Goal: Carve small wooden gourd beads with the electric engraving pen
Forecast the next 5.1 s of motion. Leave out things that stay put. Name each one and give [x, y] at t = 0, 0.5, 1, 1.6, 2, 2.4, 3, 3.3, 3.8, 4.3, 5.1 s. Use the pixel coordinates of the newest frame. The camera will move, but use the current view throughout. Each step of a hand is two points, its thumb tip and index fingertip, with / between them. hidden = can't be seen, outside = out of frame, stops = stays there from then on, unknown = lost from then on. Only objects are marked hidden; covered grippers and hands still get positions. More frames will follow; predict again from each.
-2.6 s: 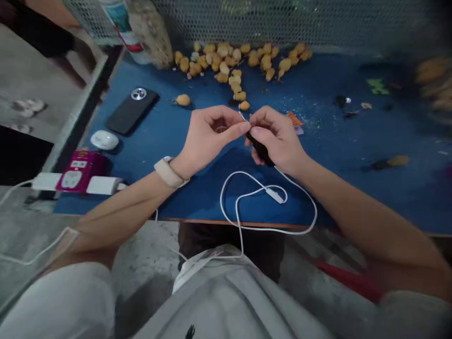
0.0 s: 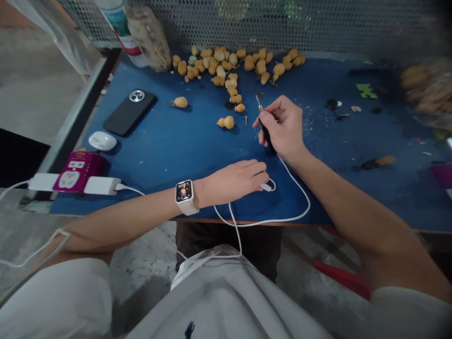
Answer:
black electric engraving pen with white cord: [266, 133] [264, 121] [265, 118] [291, 110] [279, 135] stops
small tan wooden gourd: [226, 122] [226, 122] [229, 124] [229, 128] [232, 135] stops
left hand: [262, 188]/[260, 184] [260, 190]/[260, 184] [228, 130]/[230, 117] [234, 137]/[235, 128] [239, 142]/[237, 136] stops
right hand: [254, 108]/[264, 114] [248, 119]/[263, 111] [258, 109]/[264, 103] [290, 91]/[270, 98] [259, 130]/[252, 133] [256, 131]/[252, 133] [259, 131]/[253, 134] stops

